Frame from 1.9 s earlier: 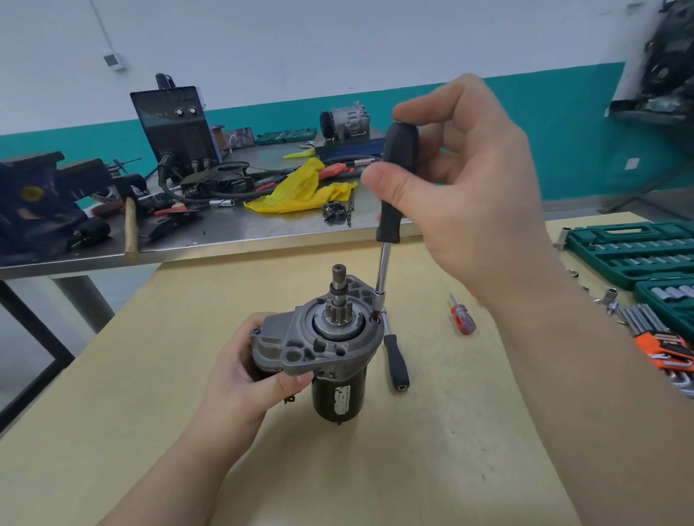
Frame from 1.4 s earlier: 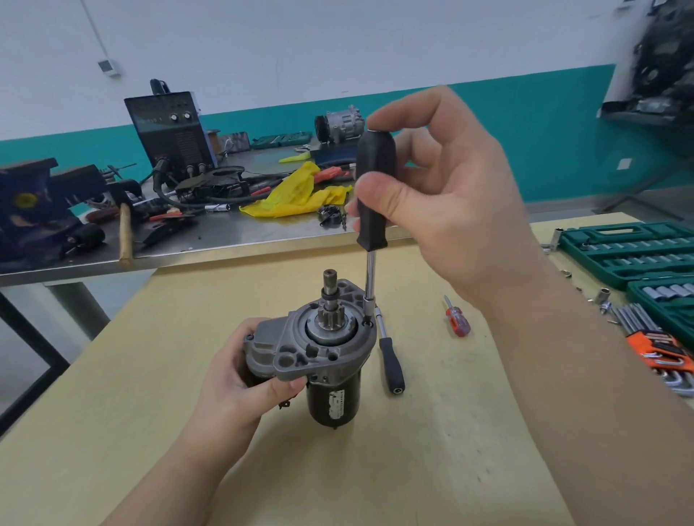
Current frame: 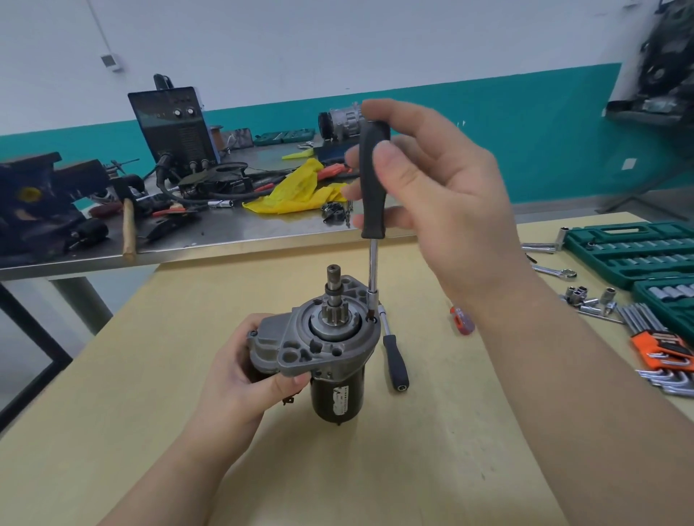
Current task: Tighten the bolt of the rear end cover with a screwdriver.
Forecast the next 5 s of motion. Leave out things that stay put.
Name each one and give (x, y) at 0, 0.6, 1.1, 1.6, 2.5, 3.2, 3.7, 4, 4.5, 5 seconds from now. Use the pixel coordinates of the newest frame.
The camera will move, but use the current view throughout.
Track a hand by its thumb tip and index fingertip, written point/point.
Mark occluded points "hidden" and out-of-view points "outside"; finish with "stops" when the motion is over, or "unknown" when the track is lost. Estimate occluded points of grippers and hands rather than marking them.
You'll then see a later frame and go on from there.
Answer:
black-handled screwdriver: (373, 213) (381, 217) (389, 214) (389, 214) (379, 216) (384, 216) (384, 218) (384, 217) (388, 218) (396, 215)
right hand: (381, 155)/(367, 123) (369, 164)/(381, 135) (376, 166)/(385, 124) (372, 173)/(390, 125) (385, 178)/(386, 136) (374, 180)/(390, 131) (377, 188)/(389, 134) (361, 174)/(392, 135) (365, 177)/(400, 134) (374, 169)/(407, 137)

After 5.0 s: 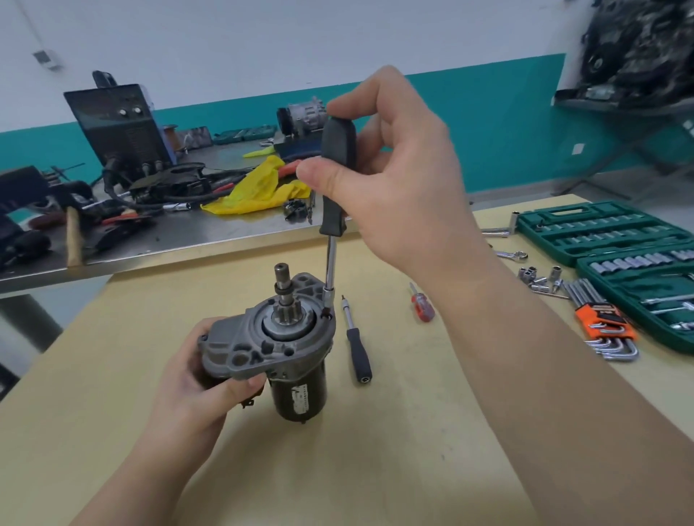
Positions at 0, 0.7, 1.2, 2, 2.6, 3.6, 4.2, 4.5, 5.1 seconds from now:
black-handled screwdriver: (334, 208) (325, 211) (331, 210) (322, 211) (322, 210) (330, 210) (316, 214) (320, 213) (324, 211)
right hand: (307, 162)/(338, 129) (304, 166)/(324, 130) (305, 162)/(332, 128) (298, 163)/(320, 126) (311, 168)/(321, 126) (294, 170)/(330, 125) (306, 186)/(311, 130) (326, 172)/(314, 132) (327, 173)/(323, 130)

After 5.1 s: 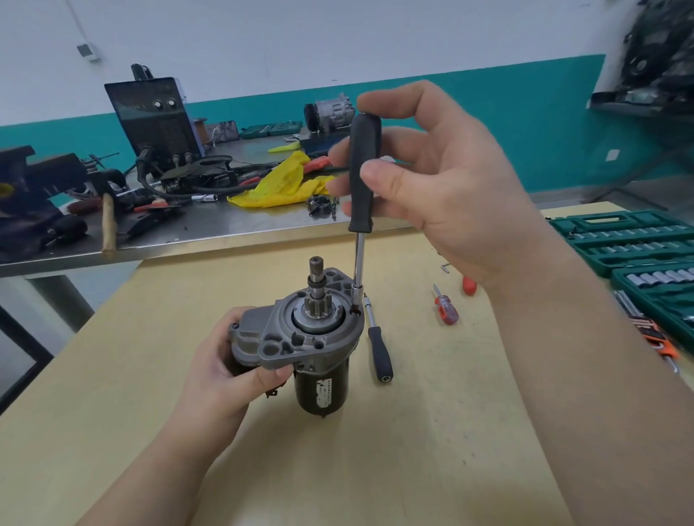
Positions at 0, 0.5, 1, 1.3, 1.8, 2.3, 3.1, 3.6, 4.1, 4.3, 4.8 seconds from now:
right hand: (366, 169)/(366, 125) (358, 160)/(357, 124) (358, 153)/(363, 124) (343, 160)/(378, 123) (343, 159)/(375, 121) (344, 155)/(376, 124) (345, 169)/(362, 123) (346, 165)/(365, 126) (342, 179)/(349, 132) (342, 158)/(370, 123) (344, 150)/(377, 125)

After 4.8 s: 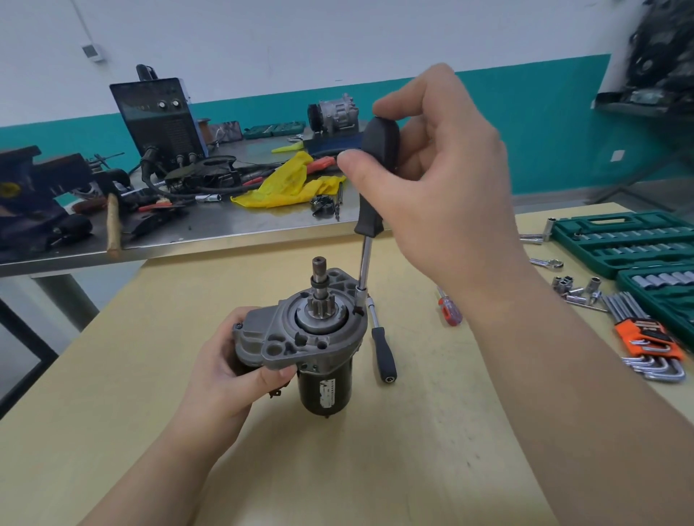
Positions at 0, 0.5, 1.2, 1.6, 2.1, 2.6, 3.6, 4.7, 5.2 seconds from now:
right hand: (350, 150)/(384, 126) (345, 156)/(380, 129) (364, 156)/(360, 126) (356, 150)/(372, 128) (347, 160)/(372, 124) (355, 158)/(389, 126) (339, 182)/(368, 126) (349, 169)/(378, 128) (353, 176)/(365, 128)

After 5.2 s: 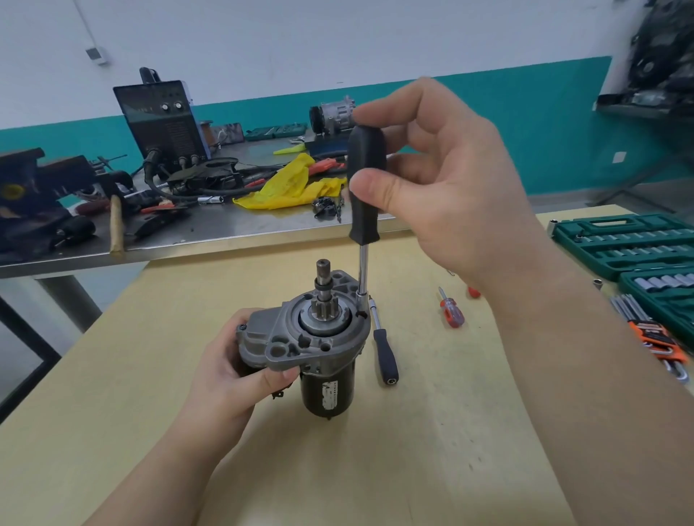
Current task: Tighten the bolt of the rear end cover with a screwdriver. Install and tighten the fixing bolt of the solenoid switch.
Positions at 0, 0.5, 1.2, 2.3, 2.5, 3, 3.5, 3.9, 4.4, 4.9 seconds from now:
starter motor: (317, 343) (316, 342) (317, 343) (314, 342) (319, 342) (317, 343) (308, 343) (263, 340) (258, 339) (270, 336)
black-handled screwdriver: (364, 217) (360, 220) (363, 218) (366, 215) (366, 220) (359, 218) (413, 239) (411, 331) hidden hidden
long metal bolt: hidden hidden hidden hidden hidden hidden hidden (347, 327) (344, 320) (347, 310)
left hand: (297, 368)/(285, 325) (297, 366)/(285, 324) (296, 365)/(284, 324) (296, 364)/(284, 323) (298, 362)/(286, 320) (296, 365)/(286, 319) (292, 368)/(284, 316) (242, 355)/(258, 312) (240, 356)/(252, 316) (267, 370)/(251, 308)
right hand: (356, 179)/(368, 132) (370, 182)/(359, 138) (346, 180)/(367, 136) (372, 177)/(370, 136) (364, 195)/(367, 139) (341, 182)/(361, 132) (379, 189)/(380, 158) (384, 298)/(386, 276) (341, 323)/(341, 311) (358, 308)/(344, 307)

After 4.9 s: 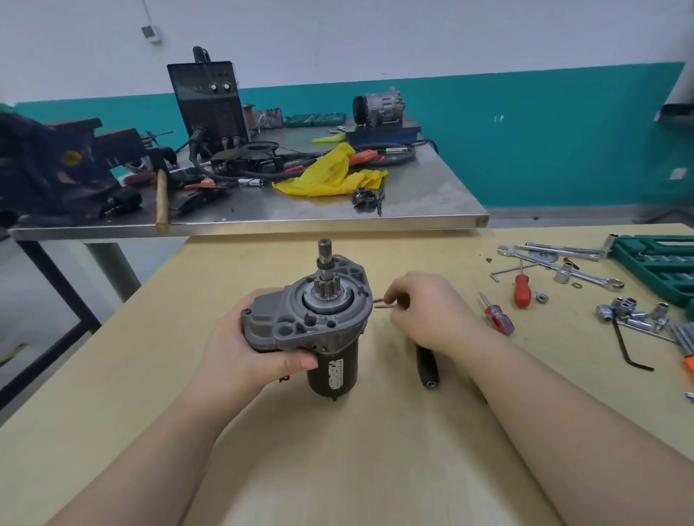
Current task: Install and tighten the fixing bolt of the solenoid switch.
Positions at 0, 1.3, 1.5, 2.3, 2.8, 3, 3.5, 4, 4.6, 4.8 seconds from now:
starter motor: (319, 323) (323, 329) (323, 329) (322, 329) (321, 329) (323, 327) (333, 320) (336, 323) stops
black-handled screwdriver: hidden (473, 376) (473, 376) (473, 376) (473, 376) (473, 376) (461, 342) (428, 199) (387, 189) (382, 190)
long metal bolt: (385, 306) (336, 314) (337, 316) (334, 319) (337, 318) (339, 318) stops
left hand: (316, 357)/(299, 293) (347, 357)/(309, 300) (348, 355)/(309, 299) (347, 356)/(307, 300) (345, 358)/(307, 304) (346, 356)/(307, 302) (347, 357)/(309, 297) (344, 348)/(314, 298) (352, 348)/(321, 297) (350, 347)/(321, 298)
right hand: (398, 304)/(383, 301) (345, 289)/(325, 282) (346, 292)/(327, 285) (341, 306)/(325, 305) (334, 307)/(319, 305) (334, 303)/(333, 296) (455, 320)/(451, 305) (429, 173)/(463, 98) (387, 170)/(431, 80) (379, 176)/(420, 79)

